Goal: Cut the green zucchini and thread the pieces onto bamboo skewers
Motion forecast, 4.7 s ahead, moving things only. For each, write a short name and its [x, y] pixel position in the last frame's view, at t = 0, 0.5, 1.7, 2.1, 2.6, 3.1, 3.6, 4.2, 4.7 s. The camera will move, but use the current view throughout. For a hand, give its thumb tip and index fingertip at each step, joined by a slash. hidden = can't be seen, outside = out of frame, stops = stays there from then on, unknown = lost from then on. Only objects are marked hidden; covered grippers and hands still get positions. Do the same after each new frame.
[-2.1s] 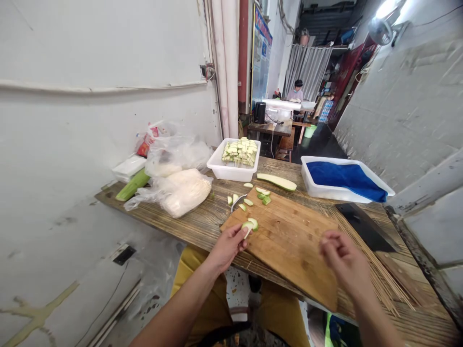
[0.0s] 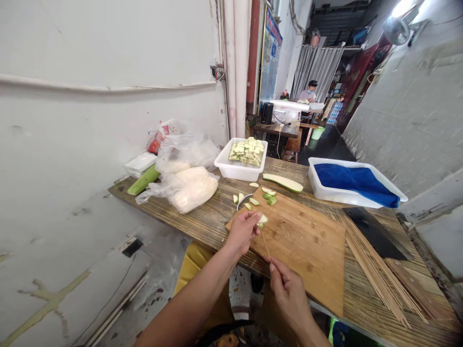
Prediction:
bamboo skewer: [268, 251] [269, 250] [273, 251] [277, 248] [293, 253] [289, 252] [278, 260] stops
large half-moon zucchini slice: [262, 220] [265, 220] [272, 224] [275, 229] [292, 241] [288, 243] [275, 254] stops
left hand: [264, 213]/[261, 216] [266, 215]/[264, 219] [274, 220]/[273, 228] [276, 224]/[277, 229] [269, 227]/[272, 225] [261, 226]/[259, 218] [254, 214]/[254, 212] [255, 216]/[256, 215] [259, 218]/[259, 217]
right hand: [271, 266]/[262, 258] [271, 261]/[262, 256] [273, 249]/[264, 245] [276, 247]/[268, 252] [291, 251]/[284, 255] [290, 255]/[284, 261] [279, 264]/[273, 272] stops

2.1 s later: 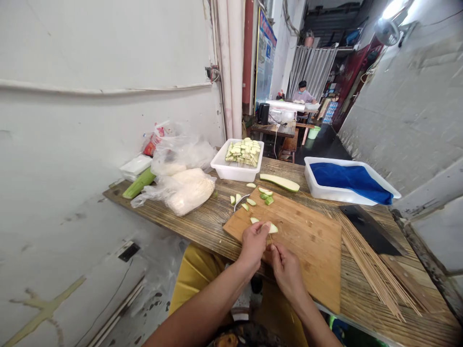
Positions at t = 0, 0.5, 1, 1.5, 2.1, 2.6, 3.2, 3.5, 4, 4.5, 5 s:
bamboo skewer: [274, 248] [290, 252] [286, 252] [275, 259] [273, 258] [276, 260] [279, 251] [279, 250] [279, 253] [284, 256] [285, 259]
large half-moon zucchini slice: [272, 228] [289, 241] [284, 243] [273, 254] [271, 253] [273, 254] [276, 243] [277, 243] [276, 246] [282, 248] [283, 252]
half-moon zucchini slice: [255, 221] [255, 221] [254, 223] [254, 215] [255, 217] [258, 220] [271, 225] [270, 224] [273, 226] [278, 226] [278, 228]
left hand: [273, 224]/[273, 228] [266, 227]/[269, 225] [258, 226]/[256, 218] [251, 214]/[251, 212] [252, 216]/[253, 215] [256, 219]/[256, 217] [267, 223]/[267, 223] [267, 220]/[269, 222] [269, 224]/[271, 225] [283, 229]/[282, 227] [279, 230]/[281, 231]
right hand: [273, 246]/[266, 252] [288, 251]/[281, 254] [287, 254]/[281, 261] [276, 263]/[270, 272] [275, 263]/[268, 270] [276, 263]/[269, 271] [277, 252]/[271, 262] [278, 253]/[272, 261] [279, 258]/[271, 263] [285, 262]/[276, 266] [286, 267]/[277, 270]

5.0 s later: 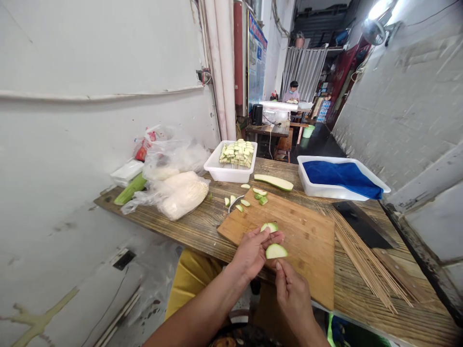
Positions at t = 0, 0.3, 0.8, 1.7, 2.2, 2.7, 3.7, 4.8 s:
bamboo skewer: [278, 258] [275, 271] [273, 273] [271, 270] [272, 270] [270, 265] [267, 265] [285, 242]
large half-moon zucchini slice: [276, 252] [273, 264] [271, 265] [269, 263] [269, 263] [267, 258] [265, 258] [284, 238]
half-moon zucchini slice: [269, 227] [251, 214] [251, 214] [253, 217] [255, 221] [256, 221] [257, 224] [281, 225]
left hand: [271, 230]/[274, 230] [255, 218]/[256, 216] [248, 216]/[253, 216] [250, 217]/[254, 218] [253, 219]/[257, 220] [254, 220]/[257, 218] [256, 217]/[261, 222] [241, 207]/[239, 200]
right hand: [279, 266]/[271, 270] [280, 276]/[273, 282] [276, 281]/[268, 286] [274, 278]/[266, 284] [273, 276]/[266, 283] [269, 269]/[262, 276] [267, 269]/[261, 279] [286, 250]/[280, 251]

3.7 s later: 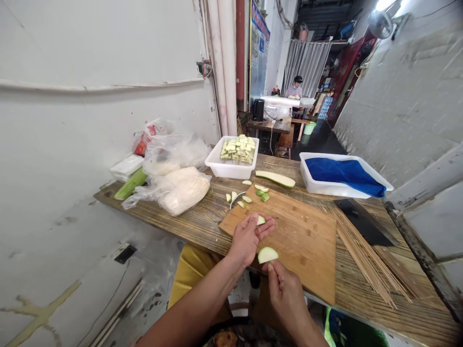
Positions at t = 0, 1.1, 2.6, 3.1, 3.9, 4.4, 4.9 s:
bamboo skewer: [270, 261] [287, 239] [292, 238] [292, 238] [291, 238] [285, 246] [274, 256]
large half-moon zucchini slice: [268, 254] [287, 235] [292, 234] [291, 234] [291, 234] [284, 243] [273, 254]
half-moon zucchini slice: [260, 221] [284, 222] [289, 221] [289, 222] [289, 221] [280, 228] [268, 239]
half-moon zucchini slice: hidden hidden hidden hidden [254, 210] [261, 219] [256, 215]
small zucchini slice: [265, 197] [265, 197] [262, 214] [260, 212] stops
left hand: [259, 214]/[264, 218] [243, 203]/[241, 196] [258, 217]/[262, 214] [257, 216]/[259, 214] [254, 212]/[257, 208] [263, 214]/[262, 213] [254, 212]/[258, 211]
right hand: [270, 266]/[264, 275] [288, 247]/[282, 248] [294, 245]/[286, 245] [295, 245]/[286, 245] [294, 245]/[285, 245] [288, 257]/[279, 255] [277, 267]/[271, 273]

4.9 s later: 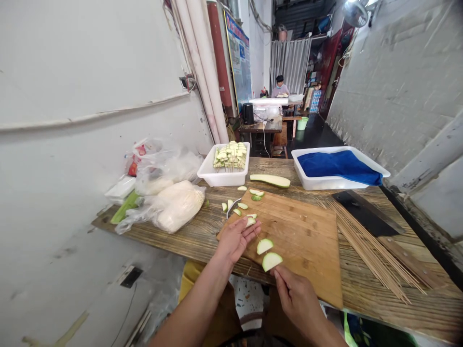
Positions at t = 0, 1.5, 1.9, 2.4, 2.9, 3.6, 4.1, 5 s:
bamboo skewer: [273, 263] [275, 257] [272, 252] [274, 256] [273, 257] [292, 245] [293, 245] [287, 253]
large half-moon zucchini slice: [271, 261] [274, 253] [271, 247] [273, 252] [272, 254] [291, 243] [293, 243] [286, 250]
half-moon zucchini slice: [265, 246] [268, 239] [268, 232] [271, 239] [267, 241] [287, 232] [289, 232] [281, 238]
half-moon zucchini slice: [250, 222] [263, 228] [260, 221] [261, 224] [261, 226] [282, 225] [284, 224] [276, 229]
small zucchini slice: [256, 192] [256, 192] [256, 192] [256, 192] [256, 192] [256, 192] [261, 193] [258, 211]
left hand: [249, 219]/[252, 218] [263, 223]/[266, 223] [267, 225]/[272, 226] [271, 231]/[275, 234] [260, 218]/[265, 222] [251, 220]/[255, 212] [262, 197]/[262, 193] [261, 212]/[262, 213]
right hand: [277, 275]/[272, 282] [279, 264]/[272, 268] [275, 259]/[267, 257] [275, 262]/[266, 261] [276, 266]/[269, 273] [295, 254]/[289, 257] [296, 253]/[290, 259] [291, 264]/[283, 263]

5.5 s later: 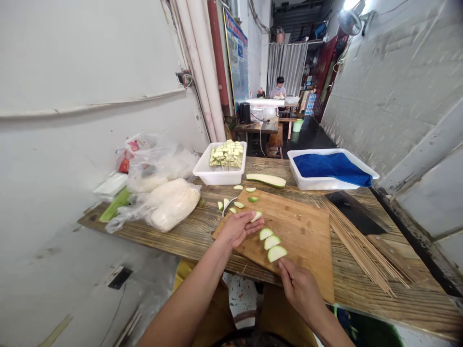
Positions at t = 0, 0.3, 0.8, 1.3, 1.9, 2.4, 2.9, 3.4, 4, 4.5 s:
bamboo skewer: [277, 255] [278, 256] [279, 256] [276, 245] [272, 236] [276, 239] [272, 241] [277, 242] [275, 243] [274, 244]
large half-moon zucchini slice: [276, 254] [277, 254] [279, 254] [276, 243] [272, 232] [276, 232] [272, 239] [277, 239] [275, 241] [273, 242]
half-moon zucchini slice: [272, 242] [272, 243] [273, 243] [273, 233] [267, 222] [271, 222] [268, 225] [275, 229] [271, 230] [269, 232]
half-moon zucchini slice: [265, 233] [266, 234] [268, 234] [268, 224] [263, 215] [266, 215] [259, 216] [265, 215] [268, 222] [264, 223]
small zucchini slice: [256, 216] [258, 219] [261, 223] [264, 217] [260, 209] [263, 209] [256, 211] [261, 208] [258, 210] [257, 213]
left hand: [254, 213]/[258, 214] [258, 215]/[259, 216] [263, 219]/[264, 220] [261, 216]/[264, 215] [272, 227]/[273, 228] [275, 228]/[277, 231] [270, 217]/[273, 222] [277, 221]/[279, 225] [268, 214]/[271, 219] [262, 208]/[267, 212]
right hand: [281, 266]/[275, 268] [282, 266]/[276, 270] [282, 265]/[278, 273] [280, 254]/[273, 254] [277, 255]/[269, 256] [279, 253]/[273, 258] [278, 255]/[272, 261] stops

